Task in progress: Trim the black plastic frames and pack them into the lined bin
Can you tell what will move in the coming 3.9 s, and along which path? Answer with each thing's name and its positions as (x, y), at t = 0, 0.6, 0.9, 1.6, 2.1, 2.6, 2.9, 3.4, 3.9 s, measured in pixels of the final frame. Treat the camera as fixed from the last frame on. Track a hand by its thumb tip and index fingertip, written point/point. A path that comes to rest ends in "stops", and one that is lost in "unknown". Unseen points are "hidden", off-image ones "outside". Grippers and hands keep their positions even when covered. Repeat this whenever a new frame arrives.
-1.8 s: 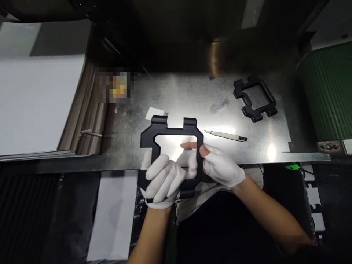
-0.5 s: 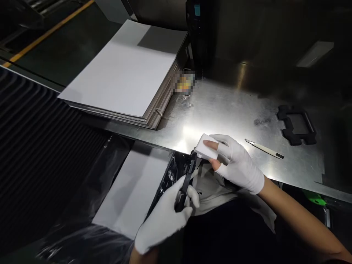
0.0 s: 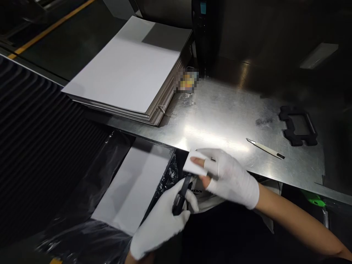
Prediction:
black plastic frame: (183, 192) (188, 197) (198, 193) (211, 196) (213, 188) (214, 187) (212, 196) (212, 186) (213, 183)
white sponge block: (196, 164) (204, 172) (212, 172) (226, 174) (252, 152) (239, 164) (220, 183) (215, 189) (213, 192)
left hand: (186, 216)/(192, 206) (191, 216)/(198, 208) (200, 214)/(208, 205) (212, 217)/(221, 206) (212, 219)/(223, 203) (216, 216)/(223, 205) (219, 216)/(222, 196) (218, 213)/(220, 196) (216, 215)/(220, 201)
right hand: (200, 177)/(187, 167) (206, 186)/(196, 175) (212, 188)/(203, 174) (226, 188)/(219, 173) (246, 164)/(245, 151) (234, 182)/(228, 165) (219, 203)/(212, 188) (217, 201)/(210, 188) (218, 199)/(210, 188)

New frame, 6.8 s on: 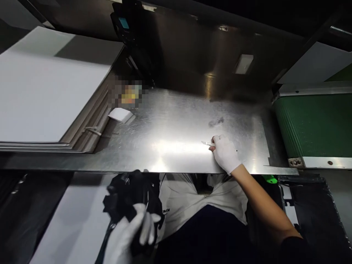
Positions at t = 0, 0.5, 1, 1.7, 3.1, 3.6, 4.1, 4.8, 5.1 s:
black plastic frame: (135, 197) (186, 204) (188, 204) (190, 203) (181, 209) (180, 209) (179, 212) (185, 151) (186, 153)
slim trimming knife: (216, 146) (195, 217) (194, 218) (194, 220) (199, 225) (199, 226) (201, 223) (215, 156) (201, 162)
left hand: (144, 207)/(141, 229) (194, 221)/(193, 219) (194, 222)/(193, 225) (195, 222)/(193, 226) (196, 225)/(188, 231) (195, 224)/(185, 233) (198, 221)/(186, 236) (189, 145)/(194, 163) (195, 146)/(200, 165)
right hand: (211, 148)/(212, 145) (195, 215)/(201, 224) (191, 216)/(196, 223) (192, 218)/(195, 227) (200, 225)/(206, 231) (199, 225)/(204, 233) (201, 223)/(205, 231) (214, 157)/(212, 155) (207, 164)/(205, 163)

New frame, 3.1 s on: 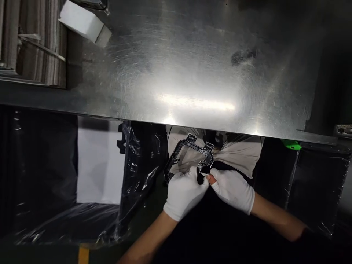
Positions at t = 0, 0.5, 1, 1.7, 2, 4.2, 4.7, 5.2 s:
black plastic frame: (189, 160) (187, 160) (187, 162) (207, 93) (217, 92) hidden hidden hidden
slim trimming knife: (208, 176) (207, 176) (209, 174) (234, 110) (213, 115) (246, 102) stops
left hand: (204, 175)/(196, 178) (202, 174)/(194, 179) (205, 172)/(194, 181) (202, 79)/(211, 112) (213, 83)/(219, 116) unknown
right hand: (208, 176)/(213, 180) (208, 176)/(212, 181) (210, 174)/(212, 180) (234, 110)/(230, 108) (223, 118)/(219, 118) unknown

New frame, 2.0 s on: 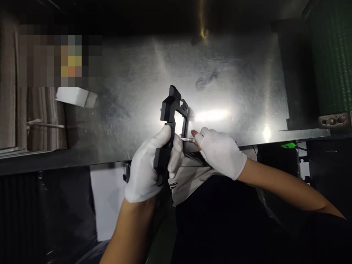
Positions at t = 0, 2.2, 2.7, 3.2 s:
slim trimming knife: (191, 140) (220, 118) stops

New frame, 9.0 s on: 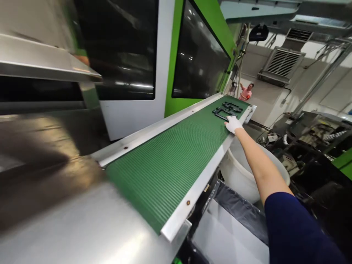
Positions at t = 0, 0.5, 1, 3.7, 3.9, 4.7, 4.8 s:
black plastic frame: (223, 114) (209, 126) (186, 151) outside stops
black plastic frame: (233, 107) (226, 117) (204, 129) hidden hidden hidden hidden
right hand: (225, 123)/(227, 119) (213, 134)/(214, 132) (202, 137)/(206, 134) outside unknown

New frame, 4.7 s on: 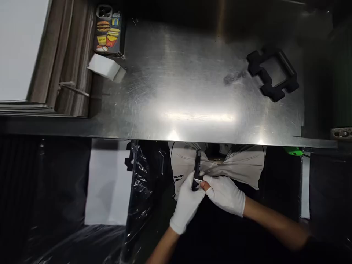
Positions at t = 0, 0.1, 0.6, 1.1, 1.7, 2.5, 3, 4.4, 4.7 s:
slim trimming knife: (201, 183) (201, 181) (206, 181) (213, 164) (204, 160) (207, 193) (207, 195) (206, 192) (201, 187)
black plastic frame: (196, 170) (197, 170) (200, 169) (198, 170) (182, 178) (187, 180) (190, 179) (190, 181) (186, 178)
left hand: (204, 186)/(205, 179) (204, 185)/(205, 180) (207, 183)/(207, 182) (200, 185)/(202, 181) (173, 181)/(169, 186) (208, 192)/(198, 188) (207, 193)/(200, 188) (207, 194)/(199, 174) (203, 189)/(189, 175)
right hand: (202, 183)/(202, 185) (202, 182)/(201, 182) (205, 181)/(203, 183) (209, 171)/(214, 172) (201, 164)/(205, 165) (210, 191)/(216, 196) (210, 196)/(217, 196) (206, 194)/(208, 197) (202, 187)/(206, 191)

